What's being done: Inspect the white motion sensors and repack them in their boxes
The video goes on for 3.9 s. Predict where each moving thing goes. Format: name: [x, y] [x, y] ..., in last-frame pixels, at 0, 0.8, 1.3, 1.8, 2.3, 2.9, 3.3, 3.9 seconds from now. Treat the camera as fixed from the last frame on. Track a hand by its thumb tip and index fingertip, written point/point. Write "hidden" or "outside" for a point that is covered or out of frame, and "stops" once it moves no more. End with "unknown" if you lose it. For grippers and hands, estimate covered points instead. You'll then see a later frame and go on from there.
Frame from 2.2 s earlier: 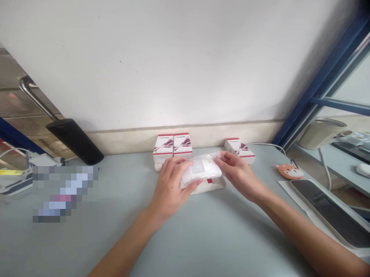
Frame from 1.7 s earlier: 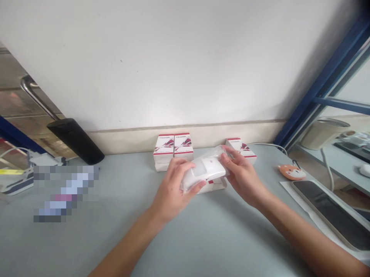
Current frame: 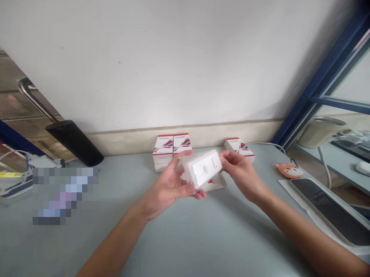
white motion sensor in clear bag: [204, 168] [199, 160] [198, 161] [199, 173] [218, 158] [212, 151] [212, 149] hidden
red and white sensor box: [209, 184] [209, 184] [209, 184] [209, 184] [199, 179] [196, 169] [192, 170] [203, 174]
left hand: [197, 185]/[194, 156] [180, 165]/[193, 163] [175, 155]/[188, 175] [186, 162]/[187, 166] [194, 185]/[195, 167] [195, 176]/[188, 159] [195, 177]/[182, 163] [206, 186]/[186, 155]
right hand: [219, 155]/[220, 163] [219, 156]/[220, 162] [215, 165]/[223, 169] [201, 195]/[201, 155] [216, 172]/[219, 146] [218, 161]/[218, 140] [215, 166]/[227, 139] [219, 165]/[227, 146]

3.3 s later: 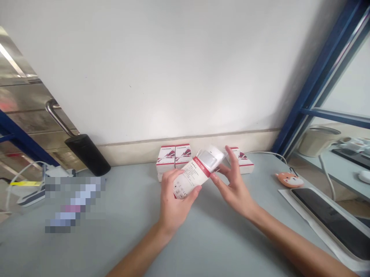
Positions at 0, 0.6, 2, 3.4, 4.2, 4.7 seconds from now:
red and white sensor box: [190, 178] [198, 182] [202, 194] [200, 195] [199, 194] [194, 166]
left hand: [195, 186]/[182, 172] [205, 195]/[187, 165] [203, 197]/[192, 181] [203, 197]/[198, 180] [197, 192]/[192, 186] [170, 171]/[167, 163]
right hand: [213, 175]/[223, 149] [216, 174]/[223, 157] [213, 186]/[206, 186] [209, 185]/[207, 185] [207, 194]/[201, 182] [203, 183]/[210, 163]

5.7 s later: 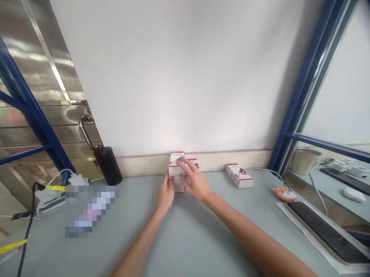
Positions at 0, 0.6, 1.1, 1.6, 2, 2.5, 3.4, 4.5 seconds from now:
red and white sensor box: [239, 175] [239, 175] [239, 175] [237, 171] [236, 172] [212, 180] [209, 191] [206, 191]
left hand: [172, 175]/[172, 169] [172, 175]/[173, 168] [176, 175]/[175, 168] [175, 174]/[176, 171] [176, 176]/[170, 169] [210, 193]/[197, 177] [212, 206]/[202, 177] [206, 196]/[203, 175]
right hand: [185, 175]/[178, 164] [200, 191]/[199, 170] [202, 188]/[199, 170] [234, 171]/[237, 166] [233, 174]/[236, 167] [216, 178]/[207, 175] [211, 180]/[207, 176] [216, 177]/[214, 182]

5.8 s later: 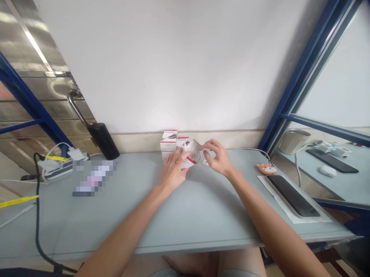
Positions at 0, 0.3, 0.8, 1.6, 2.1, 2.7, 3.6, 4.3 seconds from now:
red and white sensor box: [187, 160] [186, 161] [188, 160] [189, 163] [188, 161] [183, 165] [173, 171] [173, 171]
white motion sensor with antenna: hidden hidden hidden hidden hidden [205, 157] [195, 158] [192, 157]
clear plastic bag: hidden hidden hidden hidden [198, 153] [206, 155] [198, 152] hidden
small white swivel piece: hidden hidden [215, 151] hidden hidden hidden [216, 161] [216, 161]
left hand: [185, 167]/[189, 153] [184, 167]/[189, 153] [184, 168]/[190, 153] [184, 170]/[195, 156] [185, 170]/[193, 151] [178, 174]/[190, 155] [193, 158]/[195, 154] [190, 160]/[189, 153]
right hand: [205, 153]/[199, 152] [194, 164]/[191, 163] [209, 151]/[206, 150] [195, 159]/[195, 163] [198, 157]/[199, 161] [215, 144]/[214, 149] [207, 141]/[204, 140] [212, 143]/[214, 140]

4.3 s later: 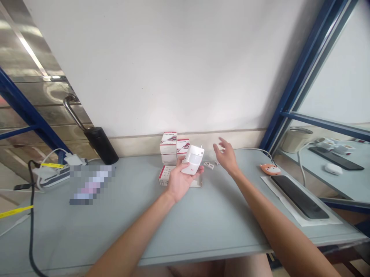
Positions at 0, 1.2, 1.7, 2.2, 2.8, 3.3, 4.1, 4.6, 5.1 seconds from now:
white motion sensor with antenna: [193, 160] [203, 186] [200, 187] [199, 187] [200, 187] [198, 185] [188, 173] [197, 180] [200, 184]
left hand: [191, 163]/[190, 156] [201, 180]/[212, 179] [196, 182]/[208, 179] [195, 183]/[207, 177] [196, 183]/[206, 177] [194, 178]/[206, 176] [184, 167]/[198, 166] [192, 173]/[204, 173] [194, 177]/[208, 173]
right hand: [213, 144]/[215, 141] [240, 137]/[237, 141] [240, 136]/[240, 142] [239, 136]/[240, 142] [238, 138]/[240, 144] [240, 136]/[243, 142] [201, 155]/[206, 160] [218, 151]/[217, 150] [218, 149]/[218, 150]

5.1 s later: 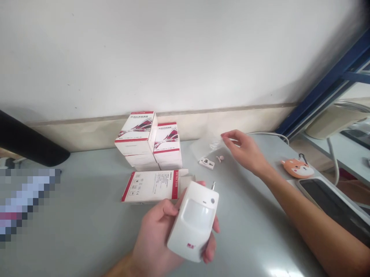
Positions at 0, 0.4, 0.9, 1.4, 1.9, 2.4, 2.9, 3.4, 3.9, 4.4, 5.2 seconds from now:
white motion sensor with antenna: [193, 222] [191, 223] [188, 213] [186, 211] [187, 205] [187, 206] [184, 206] [184, 207] [186, 209] [182, 204] [179, 172]
clear plastic bag: [208, 146] [206, 156] [210, 152] [211, 157] [212, 158] [213, 158] [212, 165] [202, 173] [202, 178] [197, 172] [182, 146]
left hand: [181, 206]/[208, 193] [181, 206]/[209, 200] [177, 202]/[204, 194] [173, 200]/[200, 179] [173, 187]/[190, 170] [172, 189]/[194, 174] [174, 187]/[199, 185] [175, 194]/[194, 187] [185, 203]/[196, 184] [178, 192]/[196, 191] [173, 188]/[171, 167]
right hand: [222, 141]/[221, 142] [219, 147]/[217, 148] [230, 135]/[227, 136] [231, 138]/[228, 141] [235, 137]/[231, 140] [235, 137]/[230, 139] [233, 143]/[229, 145] [217, 147]/[211, 148] [218, 146]/[217, 153] [218, 152]/[218, 157] [185, 187]/[182, 181]

